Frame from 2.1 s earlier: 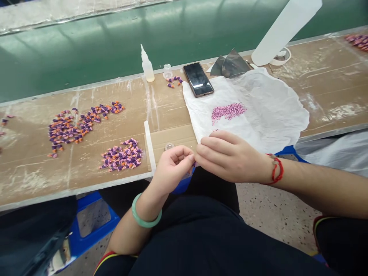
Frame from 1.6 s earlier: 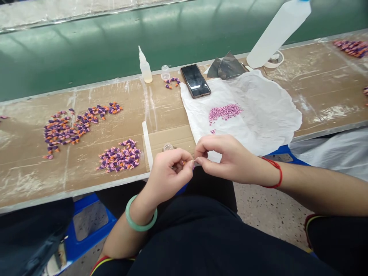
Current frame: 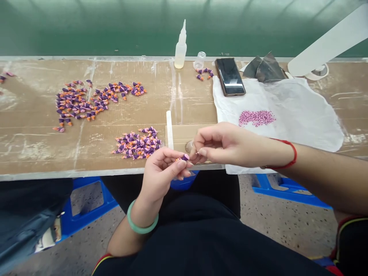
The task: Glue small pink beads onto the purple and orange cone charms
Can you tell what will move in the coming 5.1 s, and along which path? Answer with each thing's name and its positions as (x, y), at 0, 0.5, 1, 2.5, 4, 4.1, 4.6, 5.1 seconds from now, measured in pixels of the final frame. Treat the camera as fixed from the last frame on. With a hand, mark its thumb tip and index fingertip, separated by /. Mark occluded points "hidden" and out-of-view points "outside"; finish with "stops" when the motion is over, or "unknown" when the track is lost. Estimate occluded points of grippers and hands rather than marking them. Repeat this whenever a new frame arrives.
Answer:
purple and orange cone charm: (185, 158) (200, 169) (207, 172) hidden hidden hidden hidden hidden
purple and orange cone charm: hidden hidden hidden hidden hidden (145, 107) (181, 138) (201, 163)
left hand: (190, 161)/(182, 159) (206, 175)/(196, 171) (215, 179)/(199, 173) (131, 126)/(128, 127) unknown
right hand: (198, 155)/(203, 157) (208, 168)/(212, 174) (214, 173)/(217, 180) (245, 133)/(237, 138) (259, 136)/(257, 139) (253, 134)/(252, 137) (245, 134)/(246, 138) (247, 132)/(245, 136)

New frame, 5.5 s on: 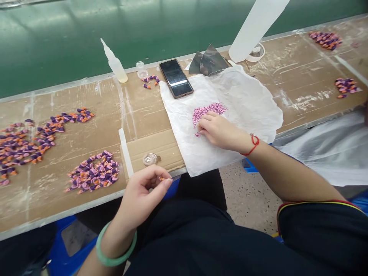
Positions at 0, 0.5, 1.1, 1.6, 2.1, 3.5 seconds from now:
purple and orange cone charm: (167, 179) (174, 178) (183, 176) (174, 182) (145, 194) (123, 225)
left hand: (171, 178)/(170, 185) (190, 162)/(191, 166) (182, 169)/(182, 175) (173, 178)/(172, 184) (146, 193)/(146, 194) (121, 241)/(127, 220)
right hand: (200, 131)/(202, 136) (192, 156)/(192, 164) (187, 165)/(188, 171) (184, 174)/(189, 180) (154, 157)/(158, 159) (135, 218)/(141, 224)

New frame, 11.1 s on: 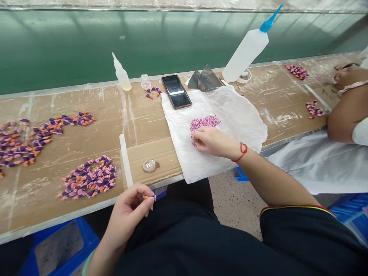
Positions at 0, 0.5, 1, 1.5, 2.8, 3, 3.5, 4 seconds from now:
purple and orange cone charm: (151, 198) (150, 193) (149, 188) (148, 181) (126, 192) (123, 191) (122, 205) (129, 206)
left hand: (154, 195)/(151, 200) (183, 170)/(184, 176) (178, 173)/(176, 177) (148, 176)/(149, 182) (127, 190)/(126, 192) (125, 190)/(124, 192) (123, 213)/(122, 209) (130, 213)/(125, 212)
right hand: (198, 142)/(198, 145) (189, 160)/(192, 166) (175, 168)/(182, 175) (150, 174)/(157, 178) (151, 162)/(155, 165) (150, 162)/(156, 167) (126, 202)/(136, 200) (135, 201)/(140, 206)

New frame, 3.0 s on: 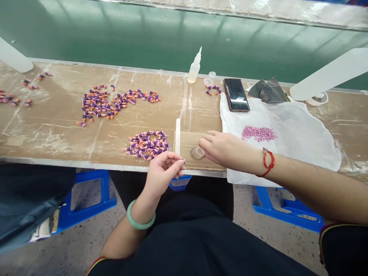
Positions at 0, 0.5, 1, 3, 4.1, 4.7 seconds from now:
purple and orange cone charm: (183, 161) (205, 166) (213, 169) (215, 165) (207, 166) (198, 163)
left hand: (188, 160)/(182, 163) (212, 171)/(200, 170) (216, 174)/(206, 173) (226, 172)/(204, 167) (219, 175)/(196, 168) (205, 164)/(190, 165)
right hand: (204, 147)/(207, 154) (207, 166)/(213, 168) (216, 167)/(220, 173) (210, 162)/(206, 166) (202, 162)/(208, 171) (201, 161)/(206, 167)

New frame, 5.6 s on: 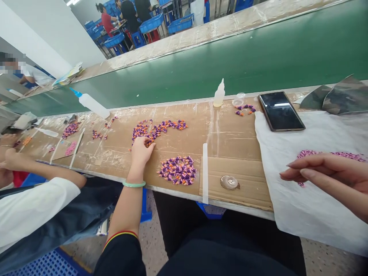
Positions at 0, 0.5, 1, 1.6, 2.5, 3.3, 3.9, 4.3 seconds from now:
purple and orange cone charm: hidden hidden (191, 177) (217, 200) (284, 230) (265, 203) (268, 209) (264, 211)
left hand: (152, 143)/(150, 142) (146, 141)/(147, 140) (197, 178)/(190, 177) (223, 197)/(210, 198) (295, 221)/(287, 199) (278, 198)/(260, 201) (281, 202)/(267, 201) (271, 201)/(263, 208)

